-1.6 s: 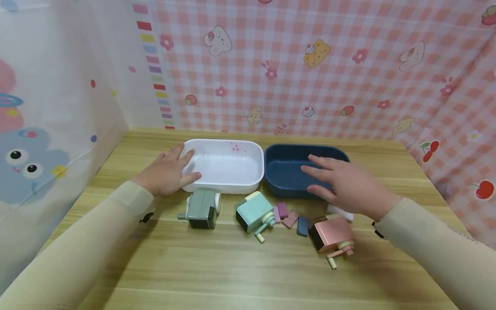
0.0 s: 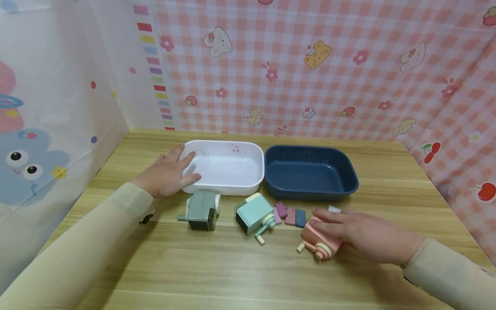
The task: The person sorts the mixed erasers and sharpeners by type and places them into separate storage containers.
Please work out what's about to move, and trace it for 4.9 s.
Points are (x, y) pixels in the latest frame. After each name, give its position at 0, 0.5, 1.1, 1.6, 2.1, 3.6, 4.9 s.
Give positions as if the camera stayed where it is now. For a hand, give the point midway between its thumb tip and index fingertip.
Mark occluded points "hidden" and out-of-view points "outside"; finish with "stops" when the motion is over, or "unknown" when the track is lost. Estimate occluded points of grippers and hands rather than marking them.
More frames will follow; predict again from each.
pink crank pencil sharpener: (322, 236) (323, 238) (322, 233) (313, 209) (288, 180) (223, 161) (216, 171)
right hand: (315, 233) (316, 237) (313, 240) (305, 220) (280, 191) (219, 171) (215, 173)

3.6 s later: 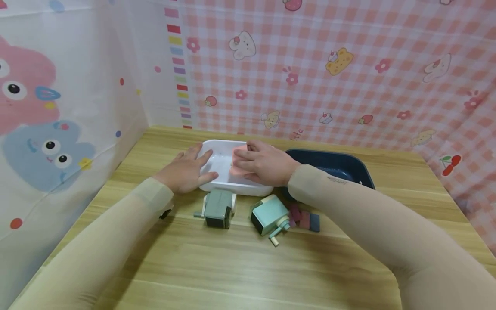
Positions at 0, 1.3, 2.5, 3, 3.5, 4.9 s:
pink crank pencil sharpener: (242, 161) (233, 171) (221, 171) (217, 170) stops
right hand: (237, 171) (232, 172) (224, 170) (222, 169) (222, 168) (235, 173)

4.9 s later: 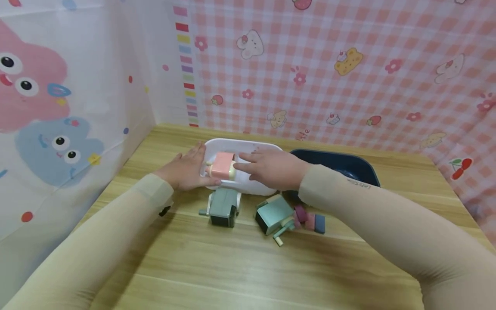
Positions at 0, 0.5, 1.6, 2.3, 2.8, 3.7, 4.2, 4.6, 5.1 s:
mint and cream crank pencil sharpener: (274, 214) (274, 214) (274, 214) (272, 214) (271, 212) (271, 211) (272, 210) (270, 208) (267, 204)
right hand: (241, 173) (253, 179) (264, 210) (262, 216) (261, 215) (262, 213) (262, 213) (261, 213) (258, 210)

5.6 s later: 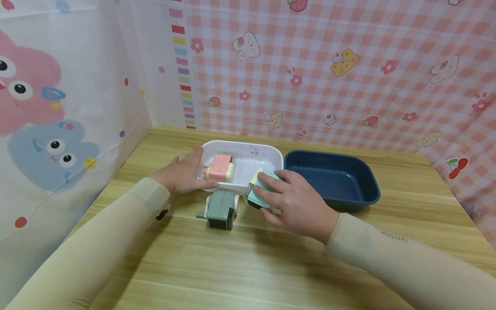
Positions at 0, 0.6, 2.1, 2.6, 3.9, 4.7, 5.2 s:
mint and cream crank pencil sharpener: (263, 189) (257, 166) (248, 171) (248, 171) (247, 165) stops
right hand: (255, 197) (251, 176) (241, 177) (243, 177) (245, 167) (242, 164) (225, 192)

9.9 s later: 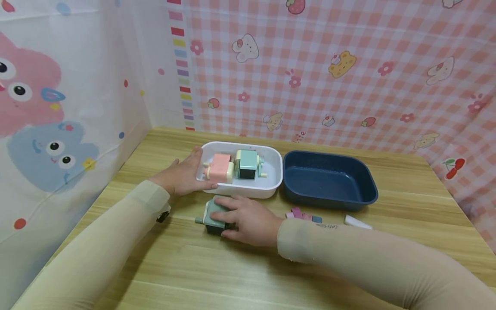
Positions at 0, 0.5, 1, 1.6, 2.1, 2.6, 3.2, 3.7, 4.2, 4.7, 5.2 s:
gray-green crank pencil sharpener: (219, 215) (222, 210) (245, 179) (264, 168) (264, 168) (261, 170) (263, 173) stops
right hand: (216, 223) (221, 223) (243, 192) (260, 176) (260, 176) (258, 178) (263, 182) (261, 177) (259, 178) (265, 174) (286, 170)

